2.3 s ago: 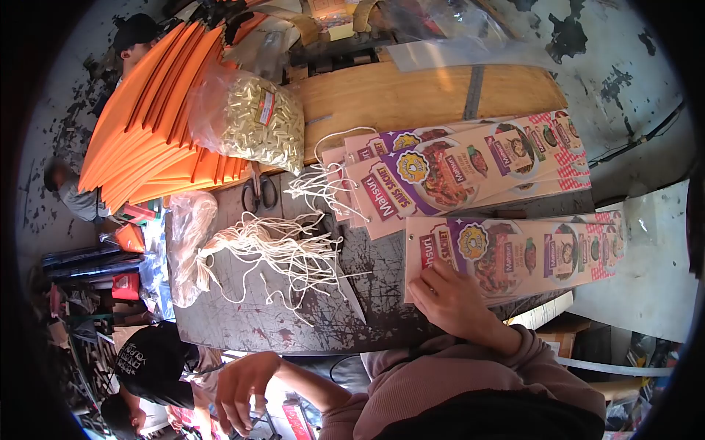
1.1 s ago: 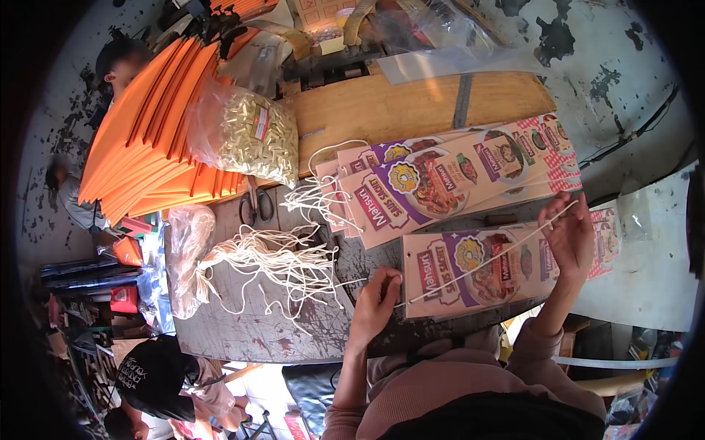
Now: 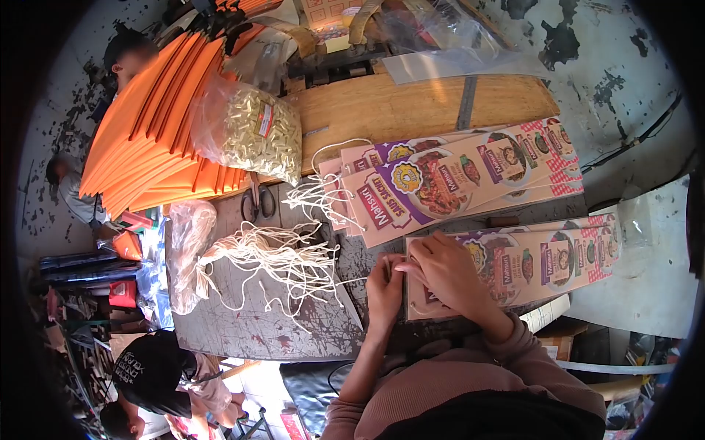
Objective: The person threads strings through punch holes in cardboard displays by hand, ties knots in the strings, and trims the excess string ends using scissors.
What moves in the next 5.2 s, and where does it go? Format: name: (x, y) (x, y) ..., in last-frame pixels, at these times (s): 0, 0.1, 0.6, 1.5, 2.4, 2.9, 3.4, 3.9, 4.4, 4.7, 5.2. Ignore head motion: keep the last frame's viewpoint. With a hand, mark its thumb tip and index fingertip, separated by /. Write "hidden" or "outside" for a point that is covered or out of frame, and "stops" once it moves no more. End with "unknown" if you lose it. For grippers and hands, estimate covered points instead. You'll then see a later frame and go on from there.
printed Mahsuri cardboard display: (515, 266) (517, 266) (521, 268) (521, 268) (521, 268) (521, 268) (521, 268) (521, 268) (527, 270) (526, 270) (477, 183)
white string: (416, 286) (388, 259) (390, 291) (404, 289) (398, 288) (390, 284) (396, 286) (395, 291) (401, 311) (371, 319) (348, 227)
left hand: (393, 259)/(401, 257) (364, 264)/(370, 264) (375, 292)/(380, 278) (367, 312)/(400, 304) (392, 301)/(398, 291) (387, 290)/(383, 278) (394, 295)/(387, 288) (397, 298)/(386, 292) (421, 330)/(415, 306) (415, 307)/(414, 291) (351, 250)/(344, 239)
right hand: (406, 268)/(421, 254) (406, 268)/(422, 253) (399, 304)/(397, 287) (395, 324)/(400, 314) (399, 286)/(400, 279) (400, 288)/(400, 283) (402, 292)/(400, 284) (401, 293)/(393, 279) (401, 313)/(397, 307) (399, 338)/(390, 331) (410, 340)/(406, 328)

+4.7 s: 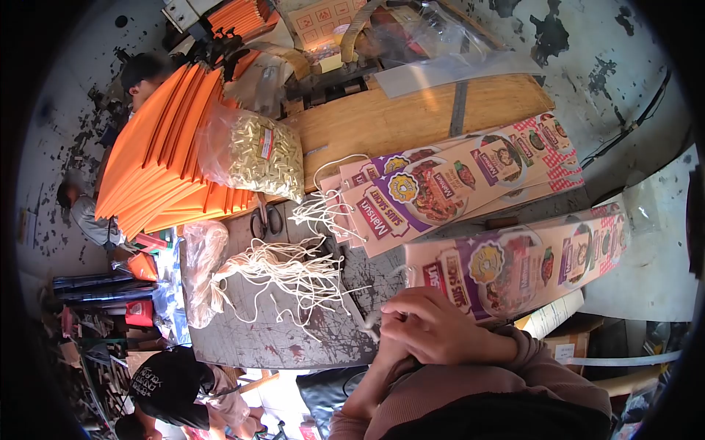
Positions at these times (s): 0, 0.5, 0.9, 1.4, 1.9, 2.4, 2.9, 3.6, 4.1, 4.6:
printed Mahsuri cardboard display: (524, 267) (466, 187) stops
printed Mahsuri cardboard display: hidden (533, 256) (533, 256) (533, 256) (532, 259) (531, 259) (517, 269) stops
white string: (372, 323) (346, 238) (356, 238) stops
white string: (345, 293) (345, 293) (369, 293) (450, 313) (543, 278) (529, 266) (507, 270) (493, 282) stops
left hand: (416, 310)/(414, 295) (351, 259)/(345, 250) (365, 301)/(362, 298) (423, 332)/(413, 330) (434, 303)/(424, 300) (441, 300)/(430, 301) (401, 312)/(407, 308) (405, 315)/(412, 308) (407, 318)/(411, 307) (406, 312)/(412, 309)
right hand: (397, 339)/(387, 332) (408, 341)/(402, 330) (403, 323)/(399, 310) (520, 266)/(510, 257) (656, 242)/(653, 243) (541, 263)/(548, 248) (436, 312)/(436, 306) (420, 320)/(423, 314) (423, 322)/(422, 314) (420, 327)/(421, 316)

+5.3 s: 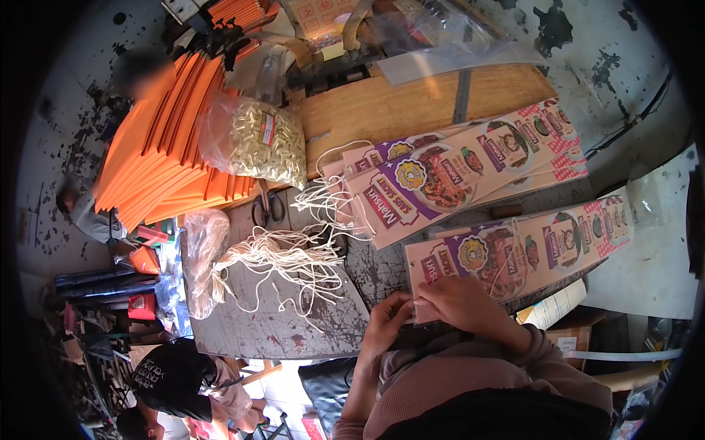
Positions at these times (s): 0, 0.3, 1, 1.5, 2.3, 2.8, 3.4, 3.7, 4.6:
white string: (499, 269) (424, 300) (468, 275) (429, 294) (424, 297) (424, 303) (421, 314) stops
left hand: (408, 301)/(415, 302) (369, 288)/(377, 287) (394, 277)/(394, 267) (405, 272)/(411, 266) (403, 267)/(411, 271) (407, 270)/(410, 274) (407, 286)/(412, 277) stops
right hand: (424, 304)/(429, 296) (427, 309)/(440, 297) (550, 201)/(541, 206) (426, 265)/(429, 258) (419, 264)/(422, 258) (420, 270)/(425, 264) (415, 285)/(422, 279) (416, 289)/(419, 275) (424, 289)/(417, 276)

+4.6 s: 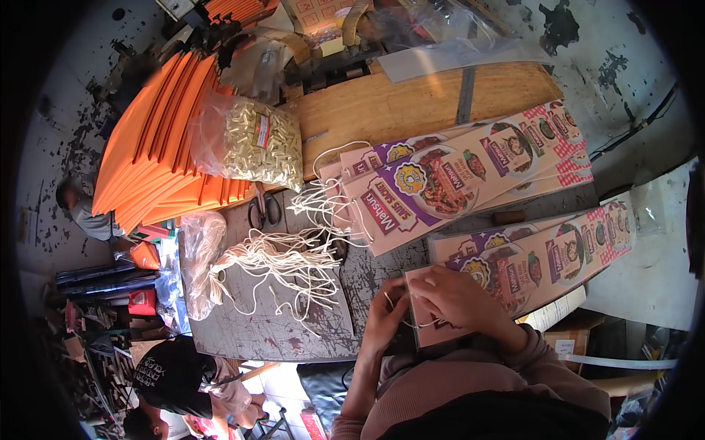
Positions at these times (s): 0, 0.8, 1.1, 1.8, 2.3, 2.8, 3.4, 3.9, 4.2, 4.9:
right hand: (421, 299)/(414, 286) (422, 296)/(423, 284) (422, 295)/(425, 287) (422, 299)/(421, 288) (419, 298)/(420, 289) (418, 298)/(426, 292) (423, 303)/(418, 291) (419, 302)/(420, 290) (420, 301)/(423, 293) (431, 291)/(431, 281)

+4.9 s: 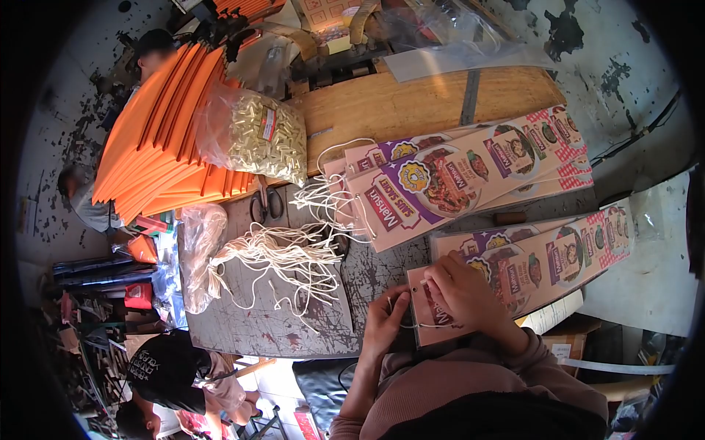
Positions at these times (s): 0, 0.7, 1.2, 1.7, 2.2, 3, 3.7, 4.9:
white string: (430, 326) (427, 327) (426, 327) (427, 326) (424, 325) (409, 323) (421, 295) (406, 318)
left hand: (403, 294)/(407, 287) (411, 302)/(408, 294) (415, 309)/(414, 302) (410, 304)/(409, 298) (406, 295)/(411, 286) (408, 297)/(412, 285) (396, 289)/(399, 289) (388, 331)/(388, 319)
right hand: (432, 288)/(432, 278) (424, 301)/(426, 291) (426, 305)/(429, 298) (427, 307)/(424, 299) (426, 300)/(422, 286) (423, 310)/(424, 295) (425, 297)/(426, 274) (408, 343)/(401, 329)

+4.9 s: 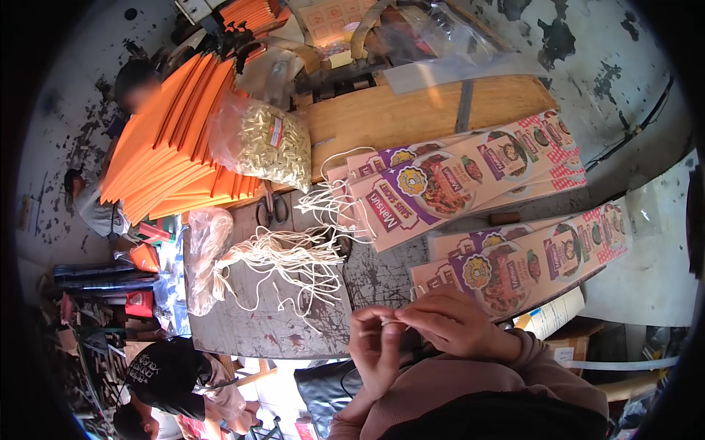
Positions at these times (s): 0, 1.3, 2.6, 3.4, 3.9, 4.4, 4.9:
printed Mahsuri cardboard display: (523, 268) (523, 268) (523, 268) (523, 268) (503, 260) (484, 183) (478, 173)
white string: (405, 307) (381, 335) (406, 286) (425, 280) (363, 253) (362, 167) (362, 167)
left hand: (389, 320)/(389, 309) (374, 320)/(390, 328) (398, 297)/(391, 285) (405, 285)/(403, 276) (323, 252)/(311, 250) (364, 238)/(334, 212) (400, 226)/(388, 193)
right hand: (408, 332)/(401, 316) (387, 342)/(389, 335) (409, 294)/(404, 292) (435, 287)/(423, 266) (494, 232)/(502, 211) (471, 154)/(464, 136) (482, 251)/(478, 227)

